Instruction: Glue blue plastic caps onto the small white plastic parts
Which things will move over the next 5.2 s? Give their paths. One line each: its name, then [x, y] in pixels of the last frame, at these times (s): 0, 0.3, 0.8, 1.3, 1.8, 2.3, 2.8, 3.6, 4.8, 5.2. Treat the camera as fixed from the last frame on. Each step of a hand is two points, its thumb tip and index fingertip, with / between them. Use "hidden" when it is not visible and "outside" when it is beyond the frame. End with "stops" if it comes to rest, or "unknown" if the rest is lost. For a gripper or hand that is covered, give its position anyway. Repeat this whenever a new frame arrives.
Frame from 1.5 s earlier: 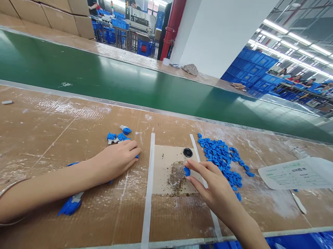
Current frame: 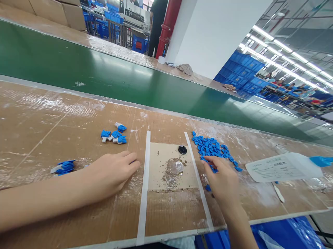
blue and white plastic part: [121, 140] [121, 140] [124, 142] [127, 144] [134, 151] [137, 157] [139, 165] [144, 192] [144, 195] [141, 195]
blue plastic cap: hidden hidden hidden hidden [202, 161] [194, 164] [182, 167] [167, 184] [167, 188] [157, 189]
left hand: [129, 170]/[133, 175] [124, 167]/[118, 172] [118, 141]/[121, 142] [126, 147]/[134, 142] [136, 153]/[137, 152] [142, 161]/[142, 156] [144, 164]/[147, 157] [151, 194]/[157, 167] [154, 195]/[156, 172] [153, 194]/[155, 173]
right hand: [204, 160]/[202, 158] [202, 158]/[198, 157] [201, 156]/[198, 159] [202, 164]/[196, 162] [204, 163]/[199, 157] [201, 163]/[195, 162] [185, 171]/[182, 156] [171, 190]/[170, 168] [170, 193]/[170, 175] [155, 198]/[164, 178]

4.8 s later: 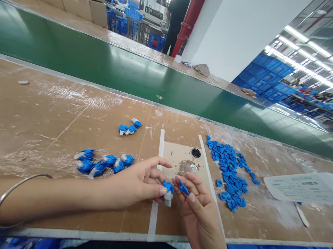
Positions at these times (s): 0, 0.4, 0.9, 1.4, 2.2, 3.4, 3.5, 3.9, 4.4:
blue and white plastic part: [168, 192] [166, 192] [141, 166] [127, 151] stops
blue and white plastic part: [131, 129] [131, 129] hidden hidden [154, 151] [168, 185] [168, 185] [167, 182] [169, 188]
blue plastic cap: [183, 187] [173, 187] hidden hidden hidden hidden hidden hidden hidden
blue plastic cap: hidden hidden hidden hidden [208, 172] [177, 182] [178, 181] [197, 170] [187, 185]
left hand: [174, 192]/[173, 170] [173, 192]/[172, 171] [145, 165]/[153, 166] [134, 135]/[132, 130] [156, 154]/[158, 150] [174, 190]/[168, 171] [174, 190]/[168, 171] [172, 186]/[166, 169] [173, 193]/[165, 172]
right hand: [187, 193]/[187, 175] [171, 196]/[179, 177] [216, 181]/[212, 176] [216, 177]/[212, 175] [210, 175]/[210, 161] [183, 187]/[184, 169] [184, 186]/[183, 168] [198, 174]/[207, 162] [193, 190]/[193, 176]

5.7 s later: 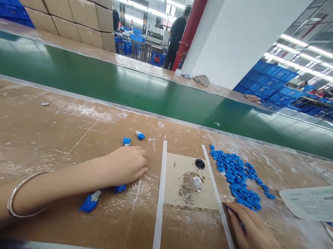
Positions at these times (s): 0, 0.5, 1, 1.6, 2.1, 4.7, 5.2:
blue and white plastic part: [143, 161] [123, 161] stops
blue and white plastic part: [140, 136] [143, 138] [162, 159] [164, 165] [168, 179] [120, 151] [120, 151]
blue and white plastic part: [127, 142] [127, 142] [127, 142] [127, 142] [127, 142] [129, 141] [149, 149]
blue plastic cap: hidden hidden [228, 202] [198, 180] [199, 186] hidden hidden
left hand: [145, 167]/[138, 171] [139, 139]/[141, 140] [166, 154]/[168, 157] [170, 169]/[169, 163] [172, 179]/[173, 173] [130, 139]/[127, 136] [151, 152]/[152, 149]
right hand: [232, 216]/[226, 206] [230, 212]/[221, 202] [231, 208]/[223, 194] [203, 187]/[200, 174] [202, 190]/[203, 177] [233, 212]/[226, 206] [227, 206]/[221, 193]

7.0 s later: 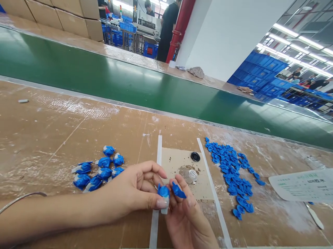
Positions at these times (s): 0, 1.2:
blue and white plastic part: [164, 196] [162, 188]
blue plastic cap: [178, 191] [189, 178]
left hand: [169, 206]/[166, 182] [170, 194]/[162, 182]
right hand: [187, 198]/[172, 176] [191, 180]/[199, 170]

